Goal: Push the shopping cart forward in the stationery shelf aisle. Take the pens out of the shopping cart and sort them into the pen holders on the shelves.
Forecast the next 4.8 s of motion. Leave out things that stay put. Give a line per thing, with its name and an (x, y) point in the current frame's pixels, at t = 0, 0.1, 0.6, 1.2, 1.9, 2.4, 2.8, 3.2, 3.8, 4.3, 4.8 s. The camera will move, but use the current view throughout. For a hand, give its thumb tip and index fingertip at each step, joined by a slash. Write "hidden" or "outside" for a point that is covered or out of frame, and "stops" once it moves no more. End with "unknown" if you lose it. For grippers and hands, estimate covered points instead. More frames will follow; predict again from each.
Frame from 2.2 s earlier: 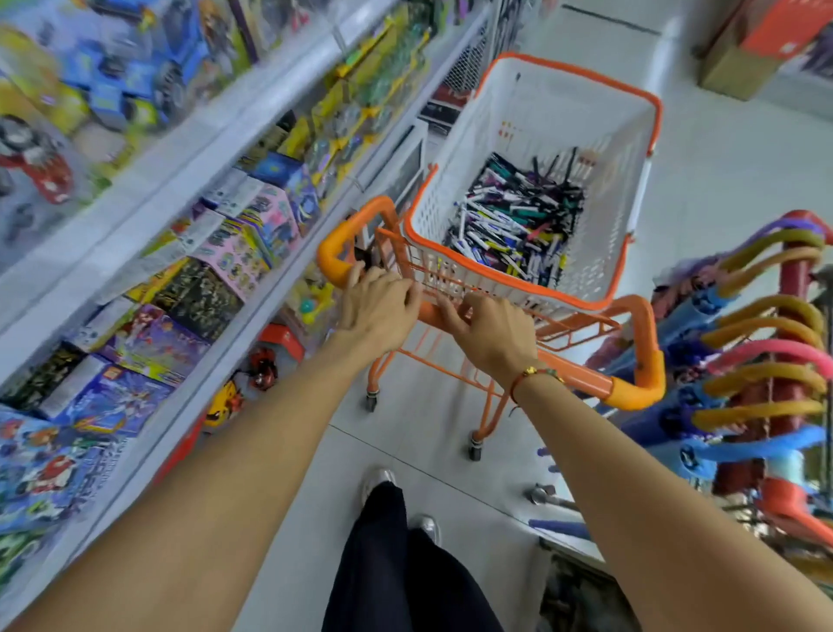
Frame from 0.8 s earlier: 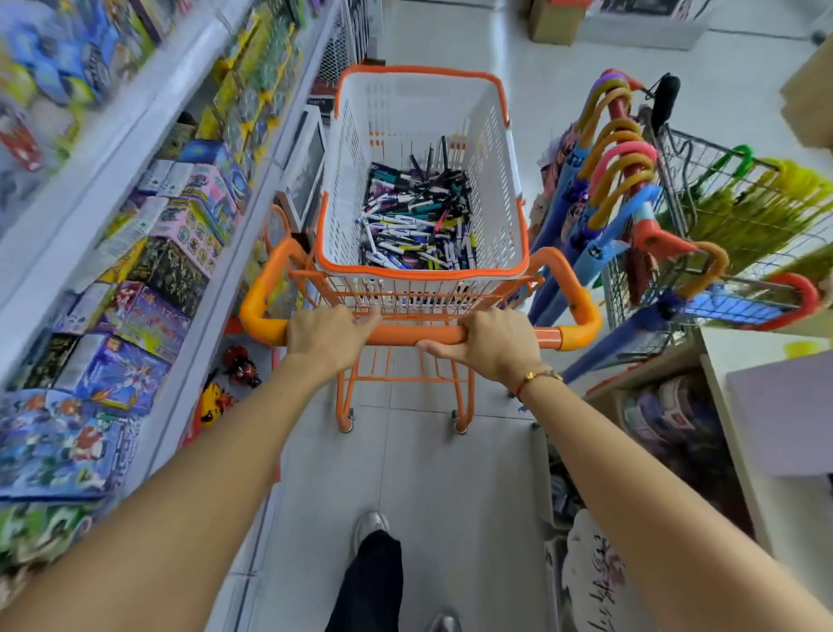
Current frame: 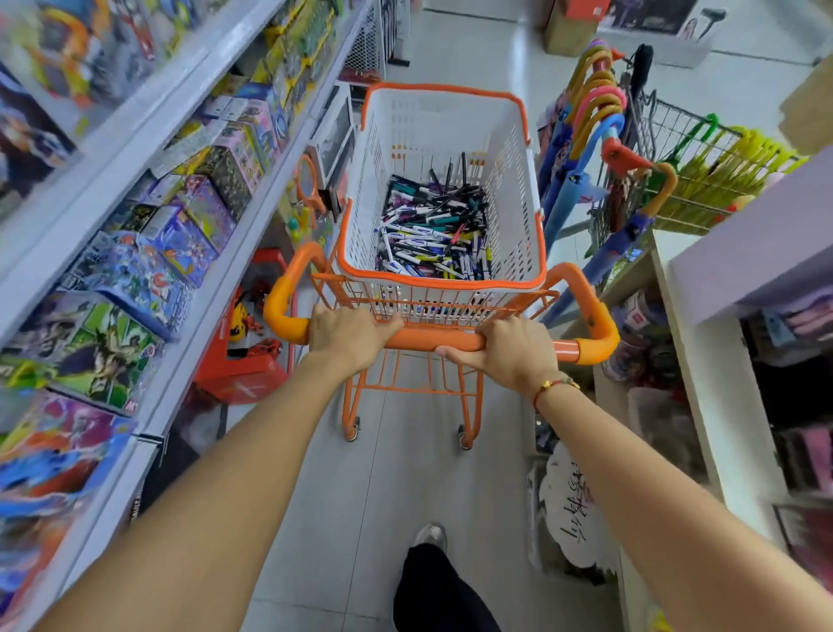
orange shopping cart with white basket: (440, 232) (440, 252) (422, 412) outside outside outside outside outside outside outside outside
left hand: (397, 309)/(366, 342) (391, 329)/(358, 364) (350, 496)/(339, 496) outside outside outside outside outside outside outside outside
right hand: (441, 351)/(489, 354) (437, 379)/(489, 381) (409, 599)/(483, 578) outside outside outside outside outside outside outside outside

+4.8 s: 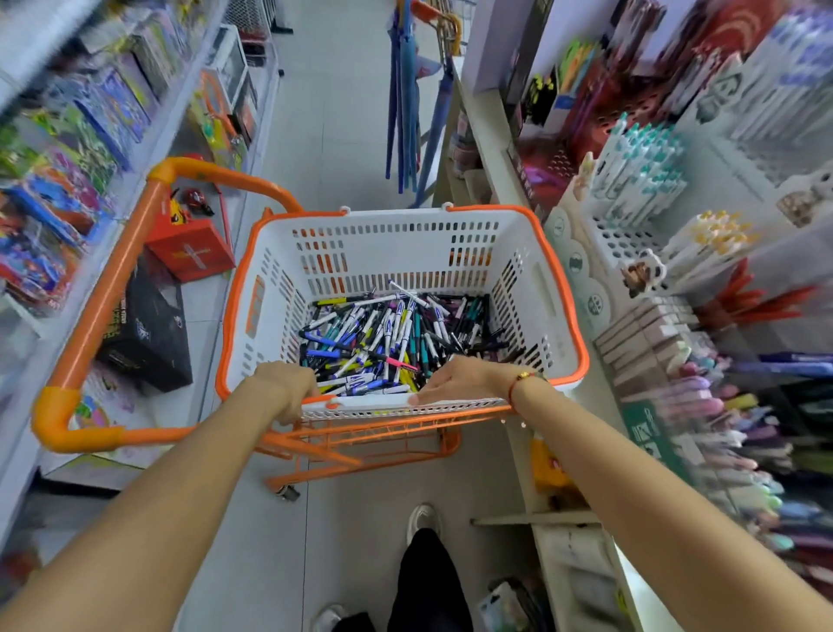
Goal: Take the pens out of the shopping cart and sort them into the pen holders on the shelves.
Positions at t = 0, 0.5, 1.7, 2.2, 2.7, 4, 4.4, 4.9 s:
orange shopping cart with white basket: (384, 332) (385, 396) (403, 396) stops
bunch of white, teal and black pens: hidden hidden (412, 374) (425, 375) (431, 360) (436, 352) (437, 352) (417, 360)
left hand: (278, 407)/(296, 405) (273, 517)/(313, 481) (397, 414)/(386, 395) (372, 377)/(372, 393) (439, 365)/(441, 382) (430, 363)/(442, 364) (385, 372)/(392, 371) (386, 329)/(407, 340)
right hand: (410, 398)/(432, 400) (420, 489)/(429, 472) (394, 382)/(427, 379) (410, 378)/(419, 393) (424, 355)/(413, 359) (437, 344)/(437, 356) (441, 327)/(439, 343) (416, 357)/(409, 375)

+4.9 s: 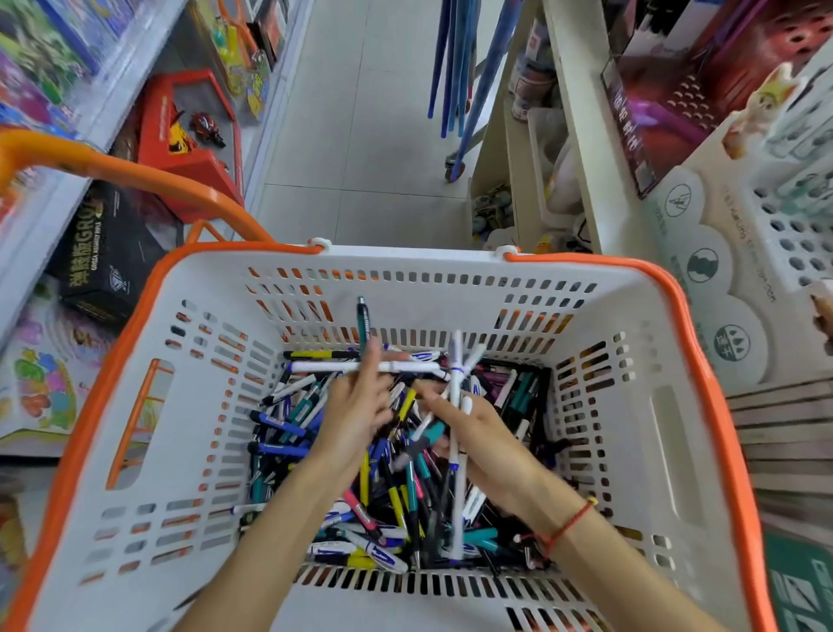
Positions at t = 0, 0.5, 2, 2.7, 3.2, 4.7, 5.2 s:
bunch of white, teal and black pens: (423, 397) (414, 424) (428, 435) (401, 413) (375, 407) (389, 399) (566, 380)
white pen with blue tip: hidden hidden hidden hidden hidden (375, 370) (574, 326)
white pen with blue tip: hidden hidden hidden hidden hidden (363, 384) (545, 340)
left hand: (379, 344)/(412, 359) (419, 355)/(429, 385) (450, 405)/(463, 417) (432, 396)/(441, 407) (417, 387)/(412, 399) (416, 370)/(437, 371) (621, 379)/(641, 387)
right hand: (422, 393)/(410, 414) (401, 441)/(404, 473) (434, 373)/(469, 387) (477, 355)/(442, 361) (502, 337)/(473, 344) (403, 429)/(409, 415) (618, 332)/(585, 388)

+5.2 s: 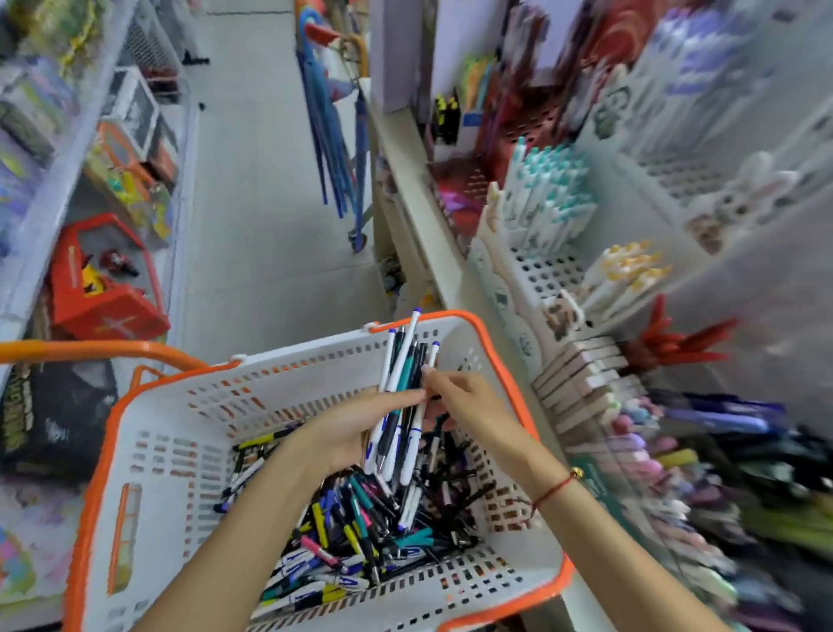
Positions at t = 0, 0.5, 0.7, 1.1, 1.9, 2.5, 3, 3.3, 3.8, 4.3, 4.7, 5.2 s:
bunch of white, teal and black pens: (401, 404) (568, 404) (628, 367) (661, 323) (706, 290) (681, 282) (700, 292) (723, 300) (744, 300) (678, 265) (706, 271) (770, 290)
white pen with blue tip: (419, 414) (614, 429) (750, 410) outside (823, 258) stops
white pen with blue tip: (397, 371) (567, 364) (623, 330) (657, 290) (728, 255) outside hidden hidden hidden (825, 261) stops
white pen with blue tip: (383, 384) (553, 381) (613, 353) (653, 311) (690, 268) (677, 257) (699, 262) (737, 270) (767, 270) (803, 279) outside outside
white pen with blue tip: hidden hidden hidden hidden hidden hidden hidden hidden hidden (699, 246) (733, 251) (802, 293)
black pen: hidden (577, 407) (638, 380) (670, 338) (690, 317) (681, 289) (704, 307) (715, 330) (737, 329) (677, 272) (706, 280) (762, 320)
teal and black pen: hidden hidden hidden hidden hidden hidden hidden hidden hidden (675, 255) (707, 259) (762, 298)
teal and black pen: hidden hidden hidden hidden hidden hidden hidden hidden hidden (667, 237) (699, 242) (763, 267)
left hand: (428, 394)/(444, 395) (618, 404)/(631, 412) (692, 370)/(691, 370) (713, 314)/(705, 329) (751, 289)/(747, 306) (726, 243)/(724, 287) (744, 291)/(739, 304) (768, 314)/(766, 330) (780, 320)/(783, 338) (723, 250)/(727, 253) (756, 263)/(759, 263) (826, 308)/(804, 323)
right hand: (424, 367)/(415, 405) (633, 375)/(627, 417) (782, 365)/(747, 394) outside (786, 204)/(773, 214) outside (822, 208)/(817, 206) (787, 225)/(776, 233) (815, 218)/(796, 241) (832, 225)/(820, 247) (832, 214)/(811, 219) outside

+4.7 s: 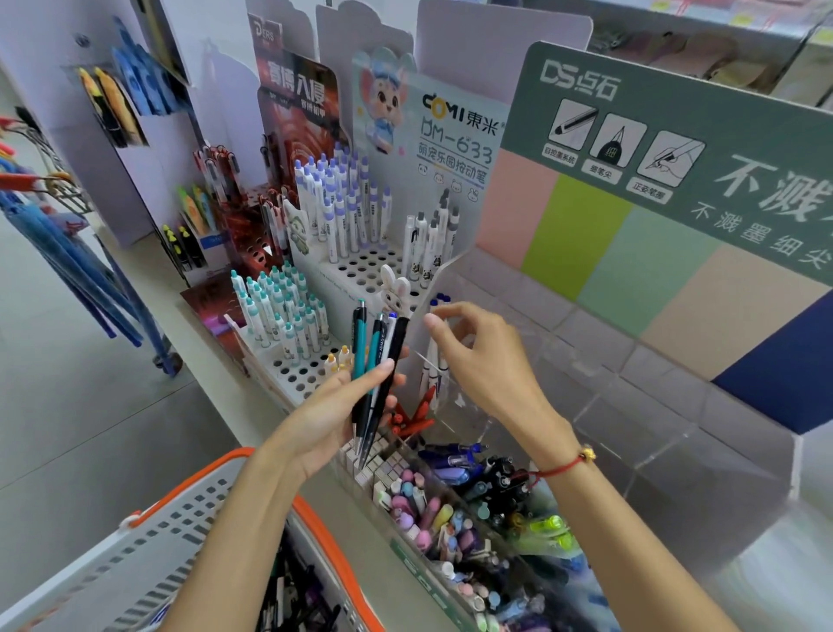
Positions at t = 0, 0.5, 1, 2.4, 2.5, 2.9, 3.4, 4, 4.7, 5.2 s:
bunch of white, teal and black pens: (374, 375) (410, 382) (366, 373) (399, 383) (406, 380) hidden hidden hidden hidden hidden
white pen with blue tip: (384, 354) (425, 378) (452, 334) (446, 341) stops
black pen: (385, 375) (425, 397) (386, 377) (467, 378) (469, 380) (469, 380) (469, 380) (469, 380) (469, 380) hidden
teal and black pen: (371, 365) (410, 387) (366, 372) (403, 380) (410, 374) (553, 362) (526, 425) (524, 420) (524, 420) hidden
teal and black pen: (359, 354) (400, 366) (352, 360) (395, 377) (402, 373) (430, 384) (467, 387) (528, 415) (518, 433) hidden
left hand: (397, 362)/(412, 351) (439, 389)/(446, 393) (395, 371)/(405, 371) (408, 372)/(417, 368) (415, 375)/(428, 366) (435, 373)/(467, 379) (471, 387)/(495, 372) (439, 421)/(482, 386) (268, 500)/(282, 486) outside
right hand: (425, 313)/(426, 310) (452, 319)/(446, 343) (459, 284)/(461, 305) (459, 330)/(475, 326) (462, 328)/(467, 329) (582, 341)/(575, 325) (518, 366)/(528, 348) (520, 388)/(533, 380) (337, 510)/(339, 511) outside

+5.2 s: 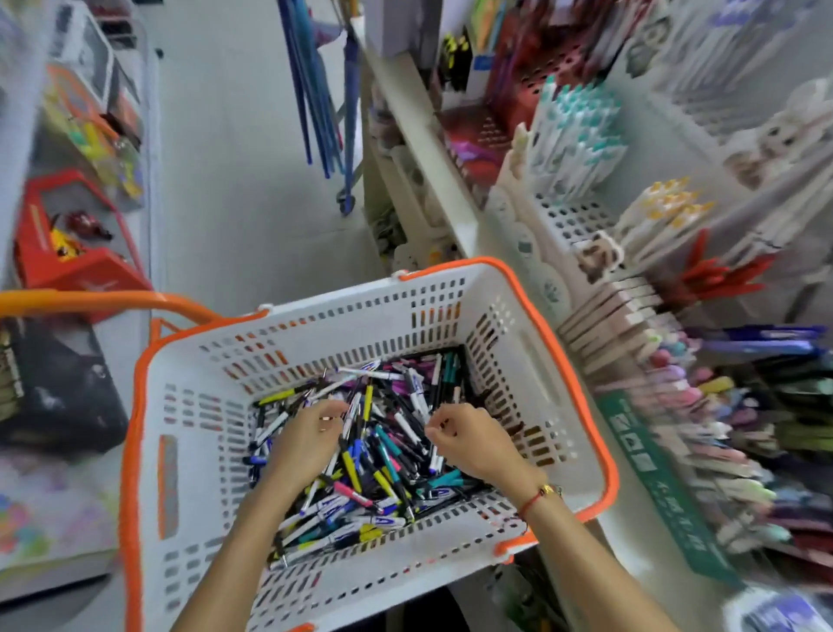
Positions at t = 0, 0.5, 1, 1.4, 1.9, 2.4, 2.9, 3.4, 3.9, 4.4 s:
bunch of blue, yellow and white pens: hidden hidden hidden (369, 427) (372, 426) (383, 408) (379, 418) (372, 414) (365, 427) (362, 425)
left hand: (341, 413)/(349, 399) (338, 456)/(307, 438) (328, 485)/(320, 439) (318, 411)/(329, 432) (353, 409)/(341, 394) (316, 380)/(348, 393) (362, 401)/(367, 431) (333, 394)/(345, 390) (342, 397)/(359, 409) (356, 394)/(355, 414)
right hand: (423, 424)/(424, 429) (373, 437)/(352, 399) (353, 460)/(328, 423) (383, 431)/(356, 422) (396, 438)/(386, 435) (365, 422)/(382, 439) (356, 426)/(348, 439) (364, 424)/(352, 434) (358, 424)/(345, 439) (351, 426)/(368, 442)

